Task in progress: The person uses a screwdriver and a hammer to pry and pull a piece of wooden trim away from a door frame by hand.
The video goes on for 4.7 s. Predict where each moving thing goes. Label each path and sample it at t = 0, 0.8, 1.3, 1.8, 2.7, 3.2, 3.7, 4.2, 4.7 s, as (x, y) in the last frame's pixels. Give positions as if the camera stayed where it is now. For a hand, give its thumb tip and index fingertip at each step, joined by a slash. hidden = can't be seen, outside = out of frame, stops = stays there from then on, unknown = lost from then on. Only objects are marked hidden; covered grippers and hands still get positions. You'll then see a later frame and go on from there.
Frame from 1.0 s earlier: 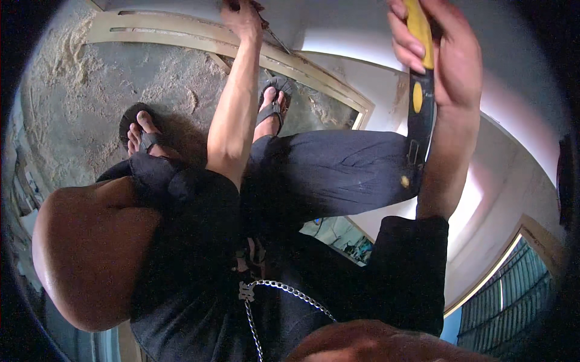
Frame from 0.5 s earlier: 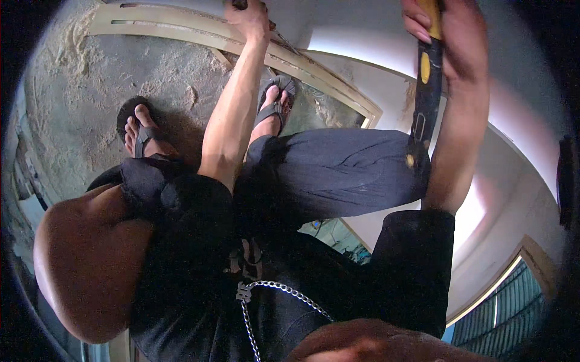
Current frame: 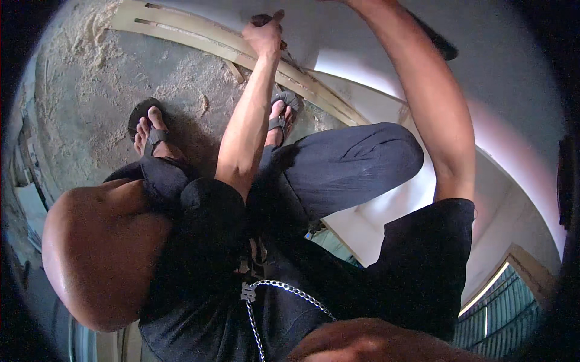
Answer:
yellow and black hammer: (426, 32) (377, 7) (365, 20) (365, 97) (319, 131) stops
long screwdriver: (284, 48) (286, 51) (290, 54) (273, 30) (224, 86) (228, 98) (232, 97) (235, 98) (271, 70)
slotted wooden trim: (231, 45) (231, 45) (231, 45) (231, 45) (231, 45) (262, 49) (262, 51) (263, 52) (256, 44)
left hand: (282, 12)/(275, 19) (282, 19)/(274, 22) (287, 20)/(282, 28) outside/(249, 5) (285, 82)/(293, 64) (284, 89)/(292, 67) (287, 87)/(291, 70) (287, 89)/(292, 72) (286, 71)/(286, 61)
right hand: outside (267, 9)/(271, 4) (267, 7)/(275, 1) (334, 101)/(336, 79) (315, 124)/(323, 119) (302, 93)/(314, 84) (302, 92)/(311, 87) (304, 91)/(314, 86) (322, 84)/(327, 88)

